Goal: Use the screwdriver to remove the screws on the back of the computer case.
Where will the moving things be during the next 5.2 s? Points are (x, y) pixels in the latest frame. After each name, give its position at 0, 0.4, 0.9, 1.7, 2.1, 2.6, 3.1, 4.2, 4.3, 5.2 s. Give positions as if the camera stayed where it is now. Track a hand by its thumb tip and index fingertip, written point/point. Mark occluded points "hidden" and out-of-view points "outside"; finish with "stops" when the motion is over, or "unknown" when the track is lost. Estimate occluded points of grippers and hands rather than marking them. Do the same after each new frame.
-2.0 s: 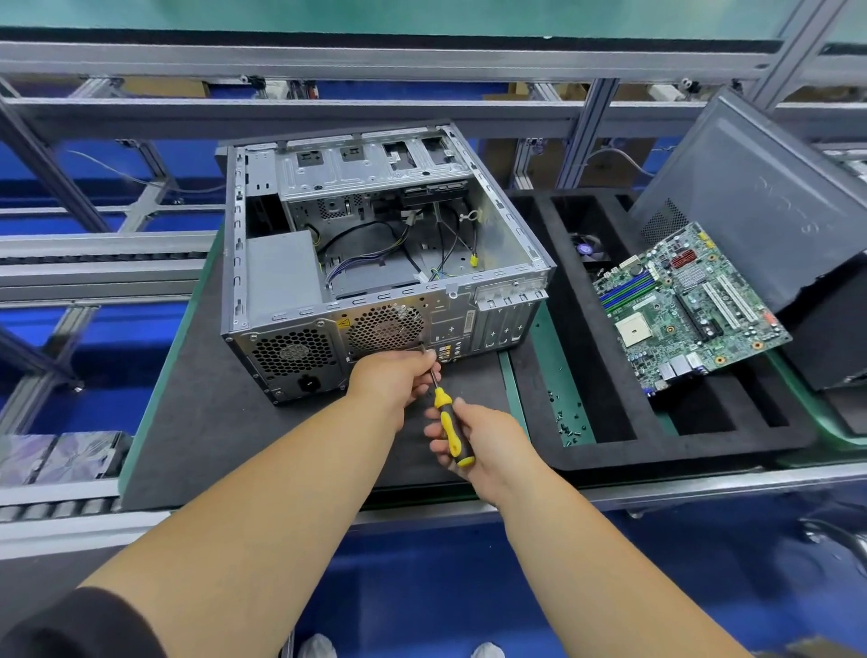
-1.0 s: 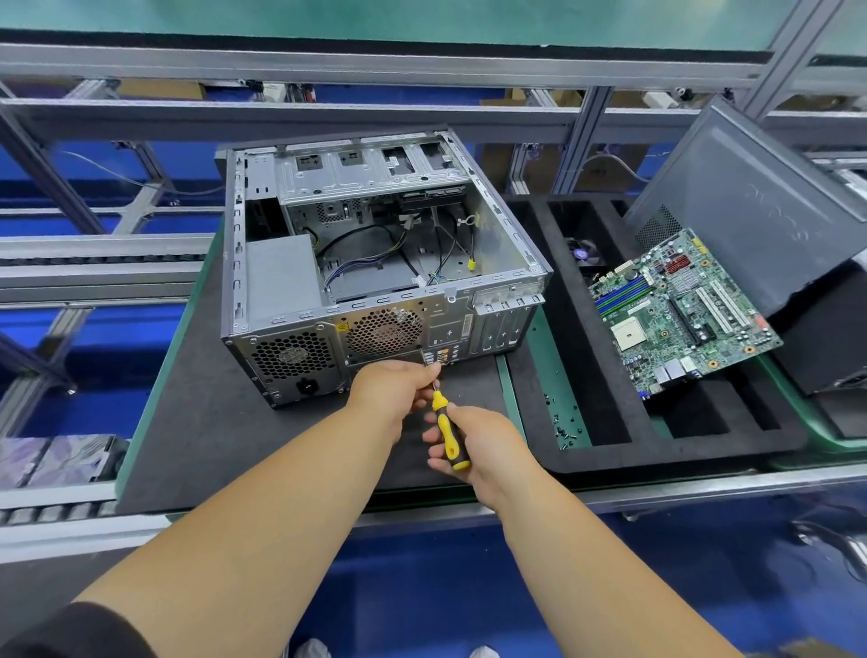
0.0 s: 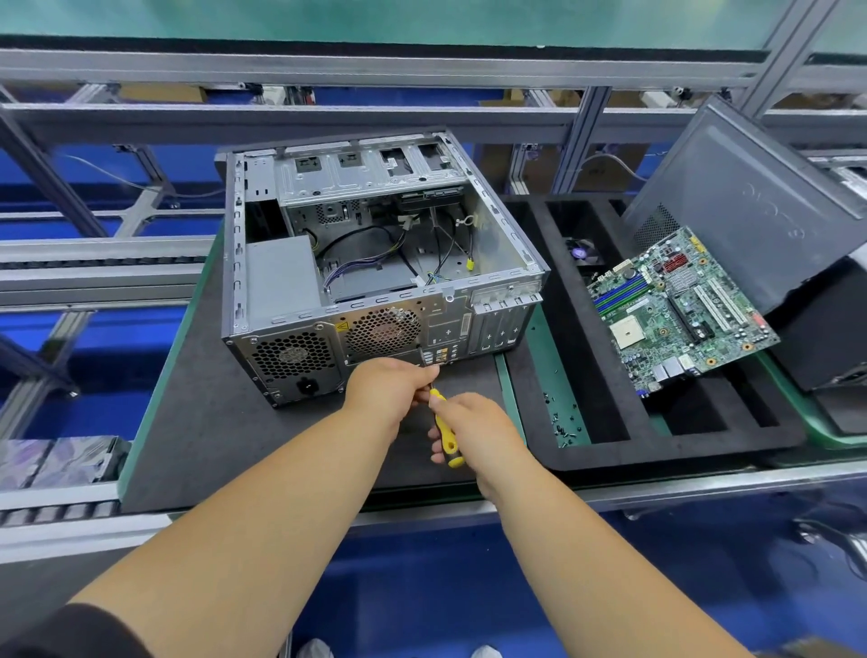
yellow and black screwdriver: (442, 414) (440, 412) (442, 408) (445, 410) (445, 412) (442, 411) (446, 404) (443, 410) (444, 410) (461, 407)
left hand: (438, 366)/(433, 377) (428, 371)/(435, 377) (437, 371)/(434, 380) (441, 365)/(435, 376) (438, 369)/(433, 375) (432, 360)/(427, 368) (417, 351)/(424, 350) (415, 357)/(428, 354) (416, 358)/(430, 354) (422, 353)/(436, 352)
right hand: (431, 393)/(430, 411) (433, 401)/(429, 415) (423, 403)/(444, 415) (425, 416)/(456, 412) (447, 400)/(422, 426) (441, 399)/(442, 418) (432, 402)/(431, 418) (446, 401)/(423, 421) (445, 400)/(428, 418) (448, 408)/(463, 410)

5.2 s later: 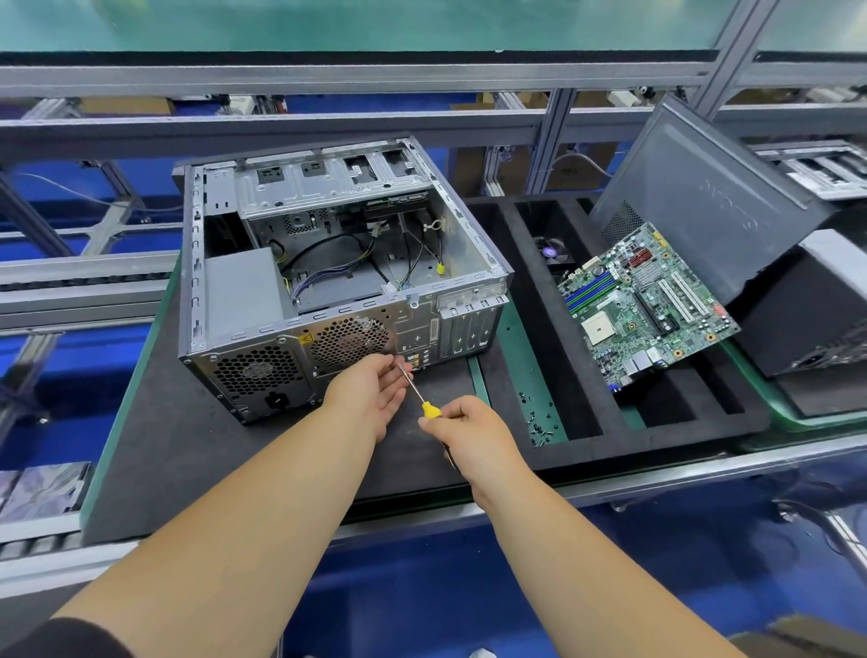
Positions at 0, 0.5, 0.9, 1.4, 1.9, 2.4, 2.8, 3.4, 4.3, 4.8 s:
yellow and black screwdriver: (432, 412) (422, 411) (424, 406) (419, 413) (420, 408) (460, 408) (557, 385) (585, 385) (349, 435) (346, 431)
left hand: (392, 360)/(406, 359) (383, 364)/(403, 363) (390, 357)/(399, 357) (389, 359)/(402, 359) (393, 352)/(398, 356) (400, 369)/(412, 368) (511, 375)/(523, 390) (508, 380)/(522, 392) (314, 400)/(324, 396) (317, 388)/(320, 382)
right hand: (419, 414)/(435, 416) (416, 407)/(424, 417) (417, 402)/(426, 415) (420, 397)/(399, 413) (409, 403)/(415, 401) (432, 412)/(444, 420) (519, 385)/(520, 380) (556, 387)/(564, 392) (348, 429)/(334, 436) (346, 426)/(332, 429)

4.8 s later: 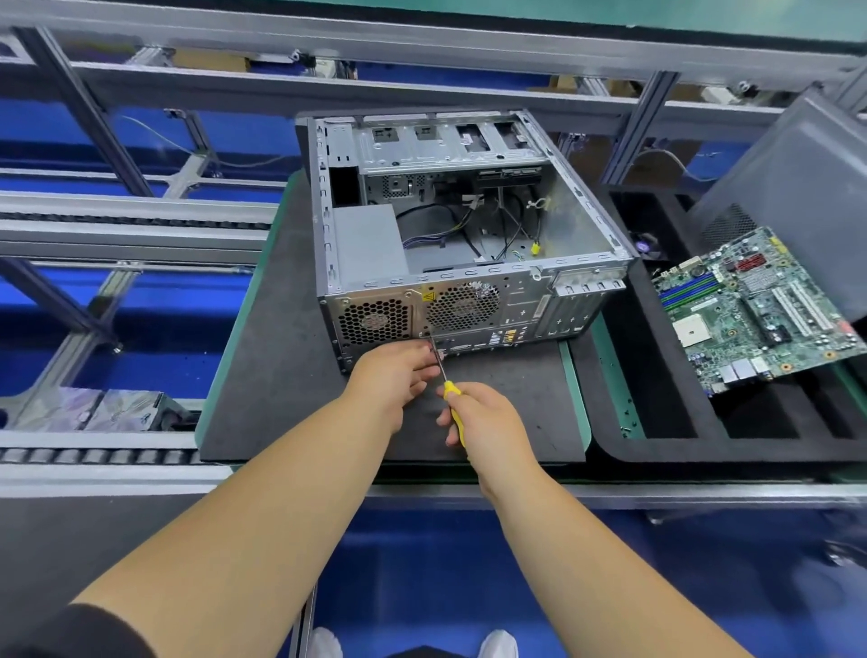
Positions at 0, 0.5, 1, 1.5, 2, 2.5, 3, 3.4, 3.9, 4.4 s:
left hand: (422, 348)/(428, 343) (427, 349)/(432, 340) (430, 347)/(432, 341) (440, 350)/(441, 352) (437, 351)/(443, 354) (433, 351)/(441, 350) (433, 351)/(438, 358) (458, 225)/(473, 222) (490, 235)/(469, 262) (486, 245)/(457, 277)
right hand: (450, 388)/(436, 389) (452, 386)/(433, 387) (448, 387)/(434, 384) (452, 386)/(424, 402) (445, 387)/(424, 401) (432, 383)/(432, 393) (452, 390)/(429, 401) (458, 395)/(437, 408) stops

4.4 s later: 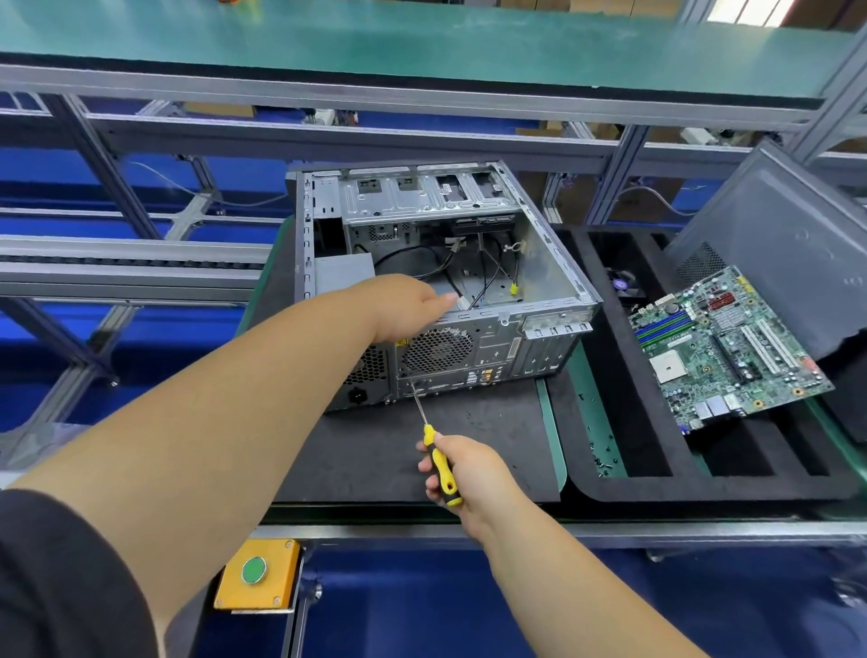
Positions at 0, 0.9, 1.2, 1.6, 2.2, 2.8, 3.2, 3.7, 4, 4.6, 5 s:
left hand: (455, 293)/(431, 321) (428, 295)/(408, 320) (427, 294)/(409, 321) (426, 294)/(408, 320) (426, 293)/(410, 319) (426, 295)/(408, 319) (425, 294)/(408, 320) (429, 295)/(409, 318) (455, 324)/(448, 314) stops
right hand: (437, 440)/(415, 453) (432, 438)/(410, 447) (435, 440)/(406, 451) (435, 441)/(402, 453) (420, 435)/(404, 445) (425, 429)/(398, 445) (416, 429)/(424, 443) (425, 434)/(403, 449) (416, 434)/(412, 448) (425, 435)/(396, 451) (411, 431)/(421, 443)

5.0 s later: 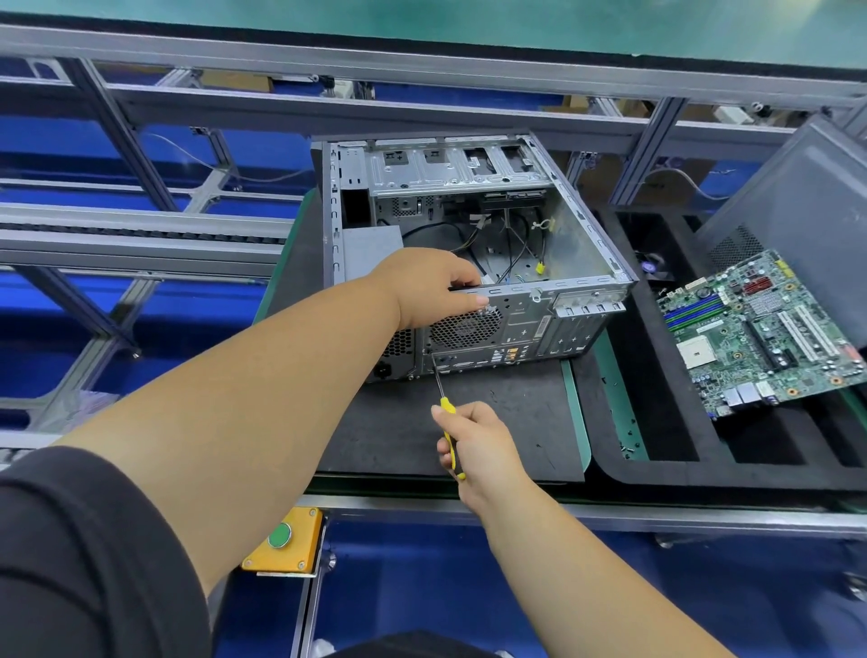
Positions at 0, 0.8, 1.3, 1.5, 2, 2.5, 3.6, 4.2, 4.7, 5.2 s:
right hand: (437, 406)/(446, 418) (431, 402)/(424, 420) (437, 404)/(454, 414) (434, 405)/(414, 426) (436, 403)/(430, 426) (432, 410)/(436, 423) (441, 416)/(443, 429) (443, 412)/(441, 428) (442, 410)/(438, 423) (446, 416)/(422, 433)

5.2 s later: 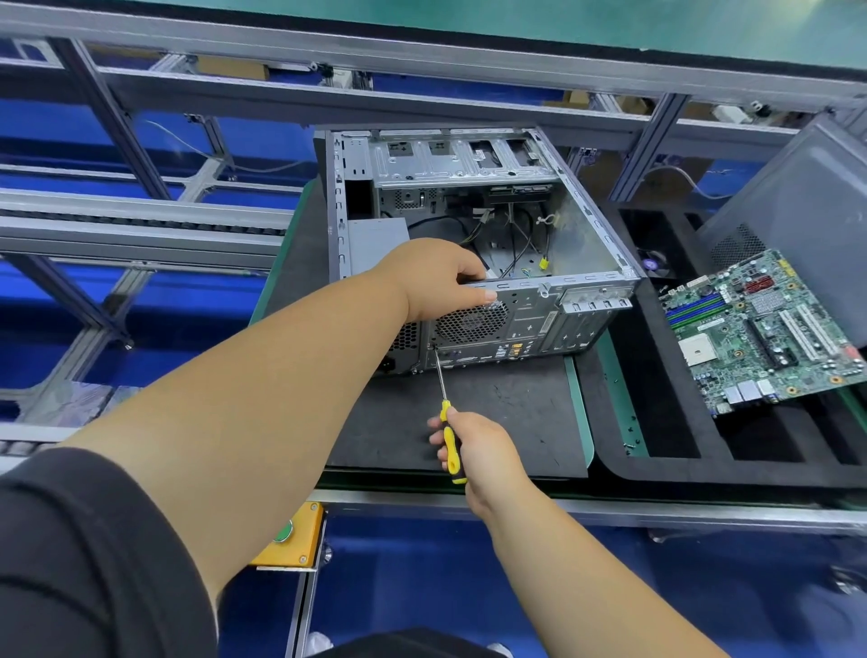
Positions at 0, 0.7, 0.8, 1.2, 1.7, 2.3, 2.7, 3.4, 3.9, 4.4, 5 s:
yellow and black screwdriver: (446, 412) (449, 409) (449, 410) (451, 411) (450, 410) (450, 410) (459, 415) (572, 402) (591, 403) (671, 347) (615, 269)
left hand: (491, 286)/(481, 288) (491, 288)/(479, 290) (492, 288)/(480, 290) (491, 288)/(481, 289) (491, 288)/(479, 290) (491, 289)/(479, 291) (492, 289)/(482, 290) (493, 289)/(483, 289) (493, 290)/(483, 290) (478, 274)/(479, 284) (477, 273)/(463, 287)
right hand: (450, 411)/(426, 428) (449, 403)/(433, 420) (454, 410)/(428, 422) (434, 411)/(447, 416) (446, 405)/(440, 409) (452, 404)/(439, 407) (458, 412)/(451, 413) (549, 403)/(541, 409) (564, 400)/(561, 403) (641, 343)/(635, 346) (587, 275)/(581, 273)

